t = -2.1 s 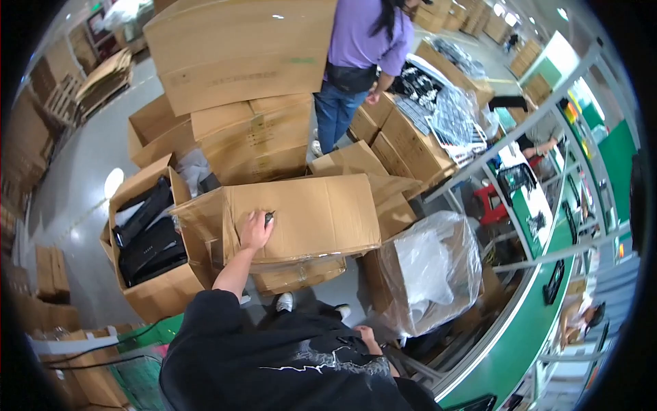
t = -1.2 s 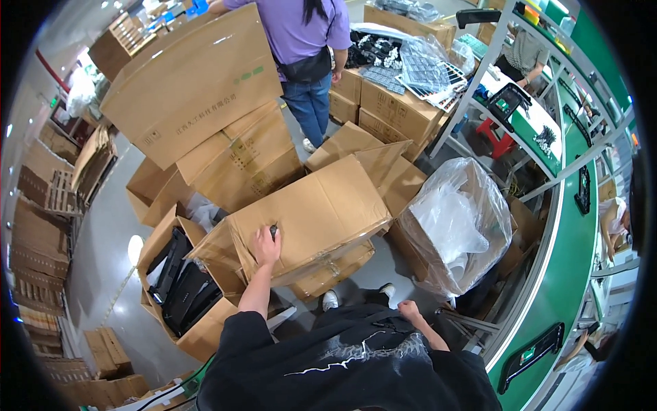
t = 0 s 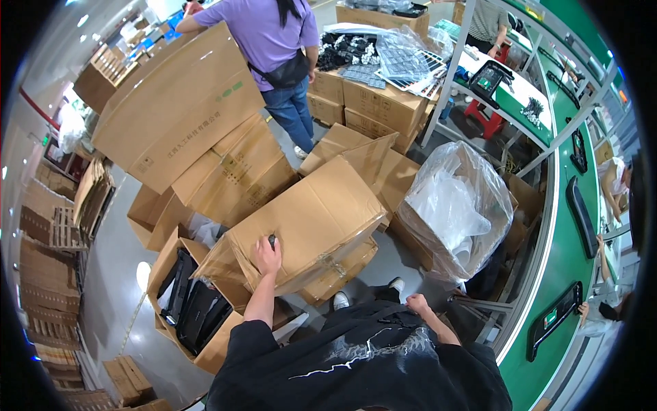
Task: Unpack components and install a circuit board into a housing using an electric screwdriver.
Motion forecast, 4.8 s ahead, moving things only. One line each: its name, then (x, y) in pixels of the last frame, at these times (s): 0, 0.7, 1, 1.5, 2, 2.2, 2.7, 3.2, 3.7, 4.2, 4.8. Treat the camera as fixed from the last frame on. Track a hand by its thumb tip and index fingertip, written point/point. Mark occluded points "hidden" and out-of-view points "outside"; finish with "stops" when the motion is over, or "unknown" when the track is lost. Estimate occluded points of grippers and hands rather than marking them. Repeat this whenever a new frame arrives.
small black box cutter: (272, 240) (271, 242) (270, 242) (272, 242) (278, 255) (286, 272) (282, 291) (298, 246) (362, 183) (377, 155) (400, 172)
empty open cardboard box: (305, 226) (305, 226) (305, 226) (305, 226) (308, 235) (312, 241) (312, 249) (348, 195) (379, 98) (378, 67) (390, 78)
left hand: (276, 240)/(270, 239) (276, 241)/(269, 239) (276, 241)/(269, 240) (276, 242)/(270, 241) (282, 255)/(277, 254) (291, 271)/(285, 269) (285, 290)/(292, 293) (301, 243)/(303, 242) (377, 180)/(361, 174) (378, 154)/(369, 146) (406, 177)/(397, 160)
right hand: (407, 299)/(405, 303) (407, 299)/(404, 303) (406, 300)/(404, 303) (406, 299)/(404, 302) (368, 252)/(368, 239) (318, 234)/(316, 205) (316, 239)/(318, 217) (374, 154)/(386, 137) (447, 73)/(468, 62) (420, 36)/(437, 40) (428, 38)/(432, 46)

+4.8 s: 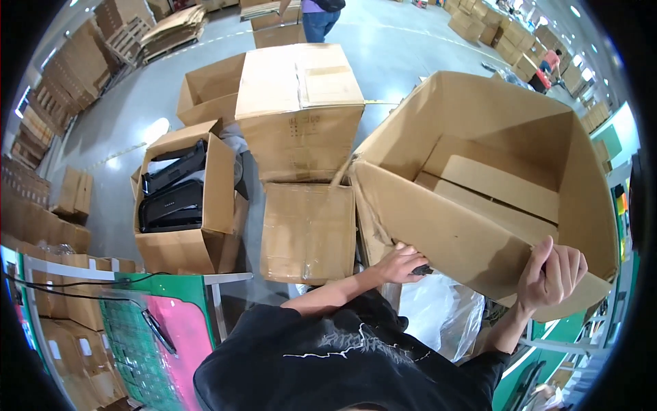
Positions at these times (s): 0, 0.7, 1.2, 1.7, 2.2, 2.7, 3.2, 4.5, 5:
small black box cutter: (421, 270) (338, 220) (275, 160) (229, 117) (244, 126) (234, 121) (212, 125) (273, 287) (238, 261)
empty open cardboard box: (488, 195) (458, 92) (371, 115) stops
taped cardboard box: (299, 98) (299, 98) (287, 87) (291, 87) (295, 86) (289, 91) (286, 98) (306, 243) (303, 245)
left hand: (421, 277)/(428, 261) (345, 222)/(341, 221) (238, 236)/(243, 247) (236, 112)/(229, 118) (247, 121)/(242, 129) (238, 121)/(231, 124) (218, 125)/(213, 126) (279, 283)/(277, 286) (242, 256)/(239, 263)
right hand: (550, 236)/(545, 243) (459, 106)/(462, 98) (337, 97)/(344, 89) (336, 99)/(348, 91) (342, 99)/(348, 89) (341, 100)/(364, 95) (328, 118)/(349, 115) (371, 249)/(381, 246) (351, 238)/(368, 226)

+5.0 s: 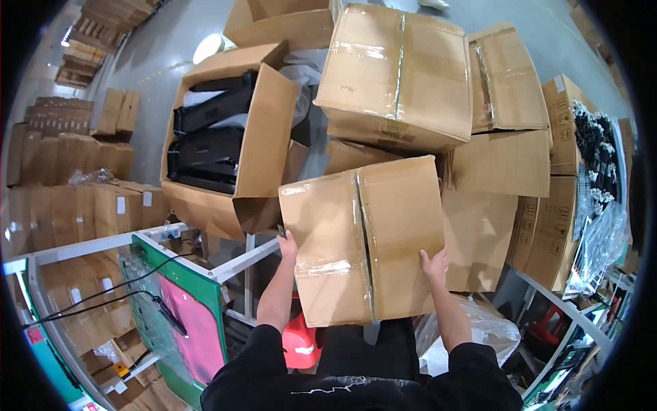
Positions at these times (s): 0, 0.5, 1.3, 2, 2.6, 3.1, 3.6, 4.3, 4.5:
small black box cutter: (281, 231) (292, 202) (299, 184) (290, 191) stops
taped cardboard box: (363, 241) (366, 224) (365, 217) stops
taped cardboard box with handwriting: (398, 77) (398, 77) (400, 81) (400, 89) (408, 95) (402, 94) stops
left hand: (288, 229)/(282, 231) (296, 197)/(288, 204) (303, 181)/(293, 187) (292, 186)/(285, 192) stops
right hand: (422, 252)/(447, 245) (413, 175)/(428, 153) (417, 129)/(412, 100) (428, 132)/(416, 104) (464, 135)/(482, 132) (433, 148)/(445, 132) (443, 149)/(446, 134) (454, 112)/(452, 127) (460, 115)/(460, 123)

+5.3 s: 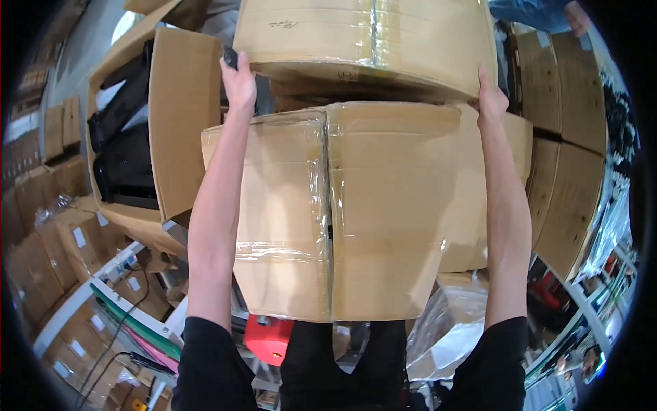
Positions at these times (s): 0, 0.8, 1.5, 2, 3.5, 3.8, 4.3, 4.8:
small black box cutter: (230, 58) (183, 29) (165, 63) (161, 208) (214, 356) (270, 390) (337, 321) hidden
taped cardboard box with handwriting: (366, 39) (383, 6) (427, 32) (487, 94) (313, 300) (312, 294) stops
left hand: (241, 54)/(238, 53) (200, 17)/(204, 16) (182, 48)/(202, 46) (174, 188)/(194, 175) (217, 355)/(209, 349) (278, 396)/(263, 387) (288, 361)/(243, 339) (293, 359)/(246, 329)
right hand: (479, 69)/(480, 81) (531, 45)/(529, 49) (579, 132)/(574, 122) (556, 271)/(558, 260) (412, 361)/(441, 346) (288, 402)/(284, 384) (318, 325)/(340, 312) (332, 197)/(341, 168)

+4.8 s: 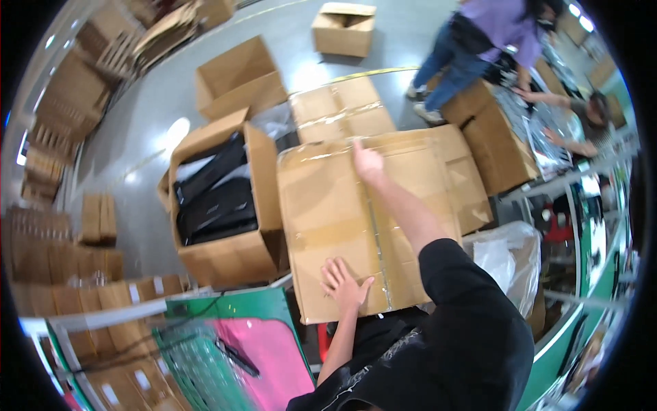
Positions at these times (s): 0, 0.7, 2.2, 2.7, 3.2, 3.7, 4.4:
small black box cutter: hidden hidden (401, 243) (397, 299) (379, 312) (387, 312) (396, 314)
taped cardboard box with handwriting: (364, 226) (364, 226) (379, 221) (370, 223) (375, 234) (373, 236) (370, 241)
left hand: (374, 279)/(336, 260) (329, 250)/(331, 238) (378, 267)/(363, 268) (364, 277)/(361, 267) (368, 284)/(376, 276) (370, 286)/(383, 274) (373, 285)/(378, 279)
right hand: (360, 153)/(359, 146) (367, 255)/(366, 248) (401, 249)/(405, 242) (397, 300)/(398, 297) (378, 310)/(379, 318) (390, 310)/(387, 319) (398, 310)/(395, 318)

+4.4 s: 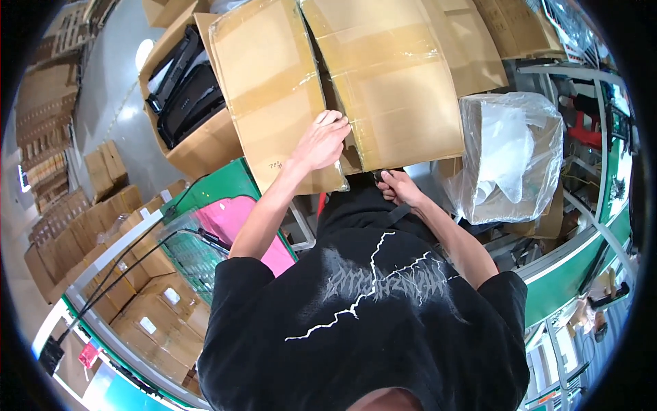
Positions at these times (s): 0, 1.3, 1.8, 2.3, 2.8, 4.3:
small black box cutter: (380, 177) hidden hidden hidden hidden (320, 83)
taped cardboard box with handwriting: (334, 87) (341, 65) (346, 64) (340, 64) (347, 71) (298, 86)
left hand: (338, 140)/(344, 132) (327, 130)/(331, 124) (330, 130)/(334, 123) (325, 128)/(333, 120) (323, 131)/(339, 117) (338, 173)/(330, 150)
right hand: (381, 173)/(380, 182) (355, 156)/(356, 157) (355, 158)/(352, 159) (359, 154)/(354, 164) (348, 160)/(346, 168) (322, 89)/(324, 82)

